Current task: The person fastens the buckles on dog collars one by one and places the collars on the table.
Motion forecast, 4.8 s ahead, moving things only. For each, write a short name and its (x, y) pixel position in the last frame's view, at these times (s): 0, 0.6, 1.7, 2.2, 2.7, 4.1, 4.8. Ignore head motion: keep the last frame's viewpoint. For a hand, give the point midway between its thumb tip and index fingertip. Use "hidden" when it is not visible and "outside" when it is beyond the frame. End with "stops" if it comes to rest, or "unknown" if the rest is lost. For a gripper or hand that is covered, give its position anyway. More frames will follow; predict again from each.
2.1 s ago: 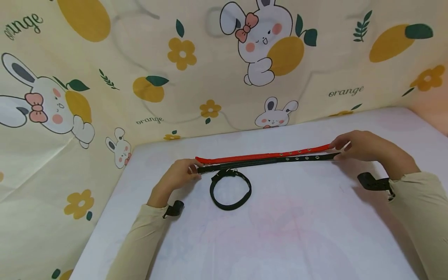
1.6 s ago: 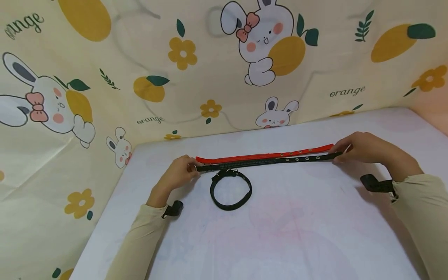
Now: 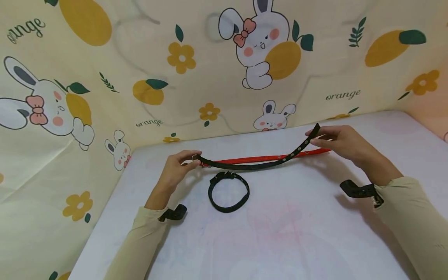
black dog collar: (259, 166) (257, 172) (268, 185) (267, 183) (265, 189) (262, 193) (264, 197)
left hand: (205, 157) (198, 144) (219, 152) (227, 154) (231, 155) (238, 163) (240, 163)
right hand: (312, 140) (306, 129) (285, 138) (275, 147) (267, 153) (254, 165) (253, 166)

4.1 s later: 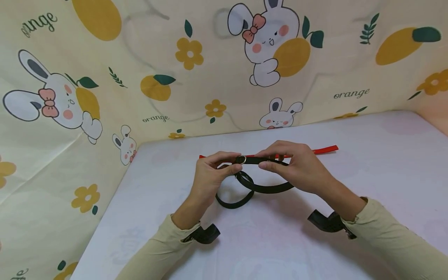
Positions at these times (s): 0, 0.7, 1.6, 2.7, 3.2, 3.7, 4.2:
black dog collar: (269, 190) (271, 194) (263, 181) (262, 184) (264, 187) (262, 192) (260, 194)
left hand: (245, 160) (247, 160) (236, 152) (243, 158) stops
right hand: (261, 162) (260, 163) (271, 153) (265, 161) (262, 163) stops

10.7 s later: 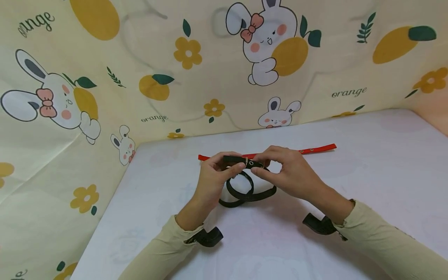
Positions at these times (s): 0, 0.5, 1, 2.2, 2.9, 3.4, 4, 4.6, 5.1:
black dog collar: (253, 198) (253, 195) (250, 193) (248, 193) (252, 191) (250, 194) (251, 195) (249, 191) (247, 191)
left hand: (247, 161) (246, 160) (241, 155) (239, 155) (245, 159) (246, 158) (247, 159) (245, 158) (240, 155)
right hand: (256, 168) (257, 170) (259, 168) (256, 168) (262, 159) (261, 159) (261, 160) (258, 160) (254, 163)

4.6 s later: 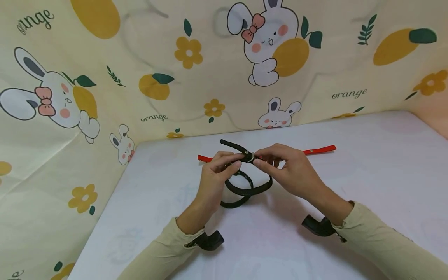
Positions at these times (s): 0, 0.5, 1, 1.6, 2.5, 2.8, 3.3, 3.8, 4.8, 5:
left hand: (246, 158) (240, 156) (235, 154) (232, 152) (240, 154) (238, 153) (238, 151) (245, 157) (247, 160) (247, 160)
right hand: (259, 161) (255, 163) (256, 162) (258, 161) (265, 153) (264, 156) (263, 157) (258, 151) (256, 155) (256, 156)

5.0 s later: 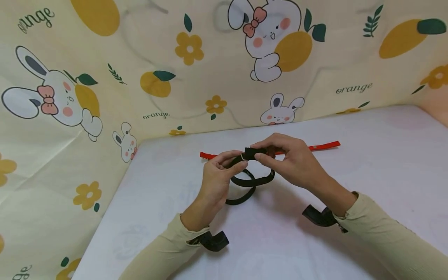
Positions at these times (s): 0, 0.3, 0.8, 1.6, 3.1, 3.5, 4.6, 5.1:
black dog collar: (252, 183) (251, 183) (251, 184) (252, 183) (252, 181) (249, 181) (243, 179) (245, 184)
left hand: (249, 157) (248, 157) (248, 155) (247, 155) (243, 151) (237, 149) (222, 138) (229, 142)
right hand: (258, 153) (257, 155) (257, 156) (256, 161) (256, 157) (256, 153) (269, 160) (270, 158)

